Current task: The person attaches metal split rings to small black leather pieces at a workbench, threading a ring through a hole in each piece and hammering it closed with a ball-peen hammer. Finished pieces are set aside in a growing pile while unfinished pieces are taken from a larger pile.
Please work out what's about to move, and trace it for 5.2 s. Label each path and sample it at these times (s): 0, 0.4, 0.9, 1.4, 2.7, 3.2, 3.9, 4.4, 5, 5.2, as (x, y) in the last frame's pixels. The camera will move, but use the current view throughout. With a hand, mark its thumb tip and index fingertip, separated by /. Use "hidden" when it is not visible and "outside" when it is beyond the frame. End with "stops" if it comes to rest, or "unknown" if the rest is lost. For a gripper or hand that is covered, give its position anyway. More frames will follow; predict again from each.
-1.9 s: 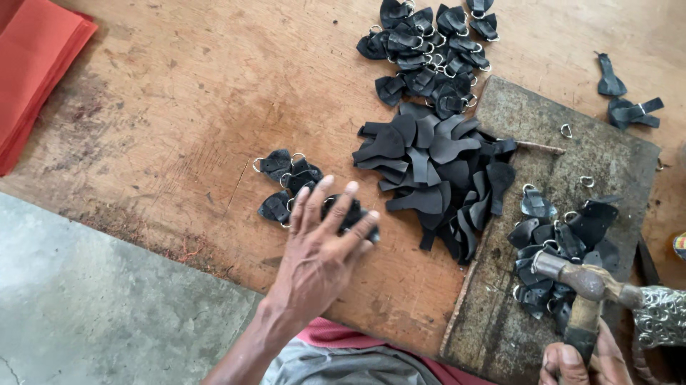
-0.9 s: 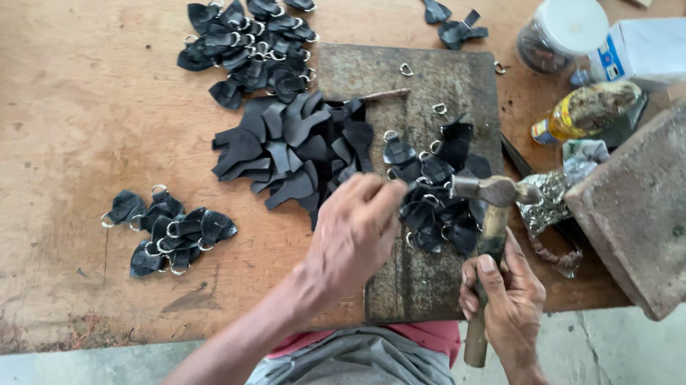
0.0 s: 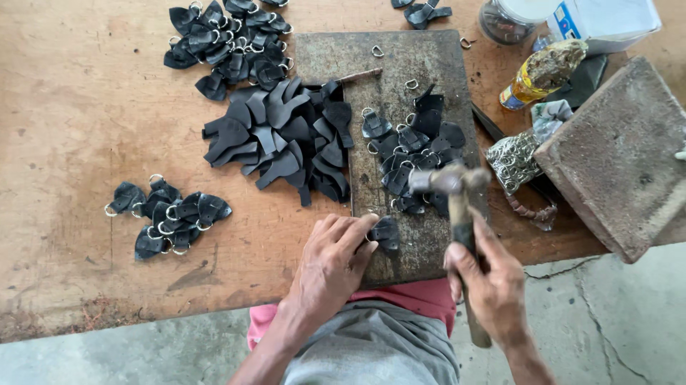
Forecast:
ball-peen hammer: (461, 222) (439, 253) (441, 242) (441, 258) (476, 199) (492, 199) (473, 202) (462, 204) (487, 234) (585, 254)
black leather piece with ring: (384, 232) (382, 234) (383, 236) (382, 228) (345, 235) (272, 219) (172, 198) stops
left hand: (373, 247)/(372, 218) (376, 245)/(361, 203) (382, 244)/(357, 198) (384, 242)/(356, 193) (348, 245)/(347, 217) (242, 216)/(216, 188) (393, 189)/(408, 178) (373, 240)/(364, 212) (379, 240)/(363, 187) (380, 245)/(358, 189)
right hand: (457, 250)/(464, 207) (447, 292)/(451, 244) (462, 282)/(469, 232) (466, 297)/(478, 247) (466, 225)/(475, 185) (486, 228)/(485, 186) (464, 228)/(477, 182) (458, 232)/(467, 184) (491, 277)/(497, 220) (558, 293)/(605, 240)

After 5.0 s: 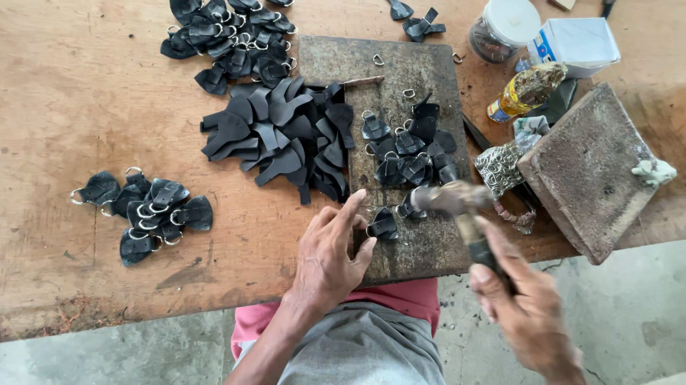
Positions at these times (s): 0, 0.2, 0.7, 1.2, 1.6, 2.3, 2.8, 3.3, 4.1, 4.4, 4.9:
ball-peen hammer: (474, 237) (567, 253) (636, 296) (676, 301) (488, 258) (476, 203) (480, 201) (465, 204) (429, 249) (427, 244) (555, 258)
black leather piece with ring: (382, 225) (383, 229) (384, 229) (388, 230) (393, 249) (248, 216) (201, 217) stops
left hand: (371, 242)/(358, 189) (371, 247)/(353, 191) (373, 245)/(350, 190) (376, 246)/(350, 190) (374, 245)/(350, 190) (259, 216)/(255, 198) (344, 211)/(344, 187) (372, 192)/(380, 181) (366, 241)/(374, 211) (368, 243)/(370, 225) (368, 248)/(357, 220)
right hand: (477, 278)/(483, 224) (544, 290)/(585, 241) (578, 319)/(617, 259) (590, 300)/(587, 304) (490, 292)/(504, 243) (468, 225)/(477, 182) (470, 224)/(477, 187) (458, 227)/(467, 187) (424, 278)/(433, 234) (424, 274)/(432, 228) (529, 292)/(565, 239)

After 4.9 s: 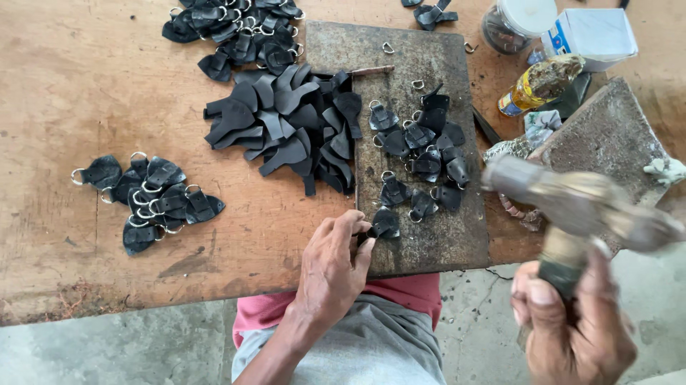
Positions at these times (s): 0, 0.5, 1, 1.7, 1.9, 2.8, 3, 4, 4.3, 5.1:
ball-peen hammer: (564, 257) (596, 279) (617, 288) (478, 210) (460, 205) (480, 195) (473, 197) (590, 266) (445, 239) (558, 272)
black leather piece with ring: (385, 224) (385, 223) (387, 223) (403, 230) (387, 224) (204, 198) stops
black leather piece with ring: (393, 191) (393, 191) (393, 191) (393, 191) (393, 191) (401, 194) (401, 196) (384, 229) (383, 228) (382, 223)
left hand: (371, 241)/(361, 213) (372, 240)/(357, 203) (374, 240)/(354, 196) (398, 244)/(396, 227) (375, 240)/(376, 222) (382, 201)/(402, 181) (373, 210)/(391, 198) (370, 244)/(358, 195) (372, 241)/(359, 197) (377, 239)/(355, 200)
right hand: (536, 290)/(575, 237) (537, 304)/(553, 270) (581, 307)/(646, 261) (468, 244)/(485, 200) (451, 231)/(465, 193) (461, 221)/(476, 180) (453, 221)/(470, 180) (529, 288)/(549, 241) (460, 283)/(468, 235) (502, 292)/(543, 235)

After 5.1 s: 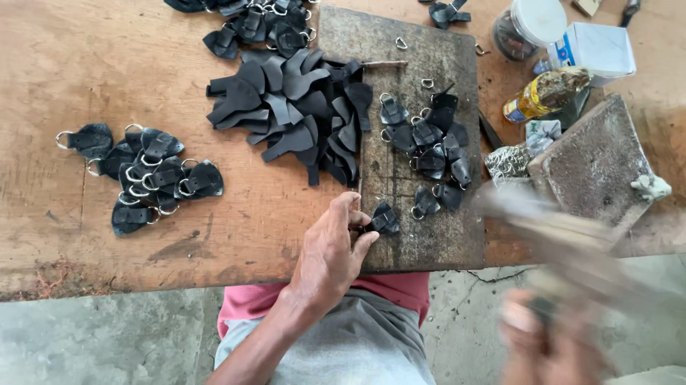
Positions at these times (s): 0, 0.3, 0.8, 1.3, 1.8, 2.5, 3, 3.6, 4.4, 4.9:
ball-peen hammer: (552, 278) (460, 247) (479, 204) (484, 185) (473, 195) (475, 247) (457, 238) (574, 269) (462, 207) (525, 184)
black leather piece with ring: (384, 219) (383, 218) (286, 194) (244, 182) (198, 169) (198, 169) (198, 169) (198, 169) (198, 169) hidden
black leather piece with ring: (426, 201) (426, 201) (426, 201) (426, 201) (425, 200) (387, 220) (388, 218) (389, 215) (298, 196) (207, 177)
left hand: (373, 235)/(354, 194) (373, 235)/(354, 197) (283, 217)/(279, 187) (241, 184)/(215, 147) (406, 229)/(413, 211) (370, 234)/(363, 203) (374, 230)/(364, 198) (378, 228)/(366, 196) (297, 214)/(290, 192) (341, 231)/(329, 187)
right hand: (496, 294)/(540, 241) (457, 282)/(474, 233) (468, 235)/(484, 197) (477, 210)/(483, 181) (461, 216)/(474, 178) (478, 299)/(494, 253) (465, 283)/(482, 241) (545, 305)/(574, 274) (454, 239)/(468, 200) (504, 214)/(524, 173)

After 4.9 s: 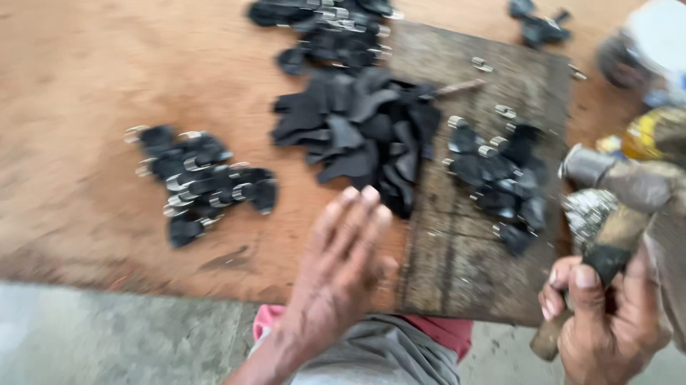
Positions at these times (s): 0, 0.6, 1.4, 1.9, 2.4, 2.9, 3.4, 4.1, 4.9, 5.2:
ball-peen hammer: (616, 241) (558, 255) (546, 247) (547, 243) (529, 255) (659, 377) outside (592, 329) (474, 257) (498, 238)
black leather piece with ring: hidden hidden hidden (449, 260) (446, 261) (446, 253) (446, 261) (445, 252) (323, 223) (289, 221)
left hand: (387, 259)/(380, 212) (478, 225)/(505, 192) (412, 168)/(457, 152) (425, 250)/(421, 240) (410, 264)/(426, 211) (420, 258)/(415, 203) (419, 255)/(418, 199) (423, 254)/(408, 200) (327, 235)/(330, 203) (287, 191)/(283, 159)
right hand: (584, 272)/(617, 226) (538, 275)/(567, 238) (527, 270)/(550, 230) (528, 264)/(552, 224) (517, 283)/(535, 239) outside/(625, 355) outside/(677, 367) (539, 330)/(597, 287) (464, 283)/(483, 245) (483, 265)/(504, 220)

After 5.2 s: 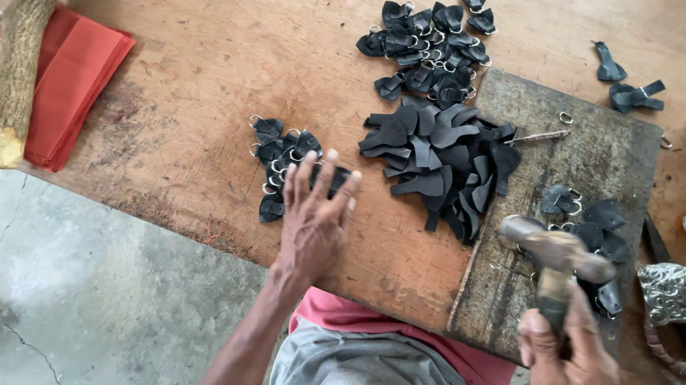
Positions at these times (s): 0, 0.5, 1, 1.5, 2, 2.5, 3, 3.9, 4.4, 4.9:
ball-peen hammer: (553, 291) (630, 313) (604, 303) (595, 302) (562, 310) (557, 335) outside outside (575, 335) (521, 283)
black leather piece with ring: (361, 222) (319, 208) stops
black leather piece with ring: hidden (522, 231) (516, 256) (487, 278) (475, 293) (483, 286) (488, 285) (493, 283) (478, 277) (394, 226)
left hand: (353, 199)/(357, 170) (471, 257)/(486, 236) (473, 240)/(524, 227) (453, 267)/(509, 257) (446, 289)/(466, 278) (457, 289)/(470, 258) (463, 291)/(464, 247) (467, 287)/(466, 243) (454, 285)/(458, 245) (367, 212)/(365, 172)
right hand: (532, 315)/(562, 275) (589, 326)/(627, 291) (567, 319)/(603, 285) (563, 316)/(601, 282) (545, 339)/(568, 299) (544, 364)/(578, 327) outside/(638, 351) outside (561, 374)/(601, 333) (508, 313)/(532, 275)

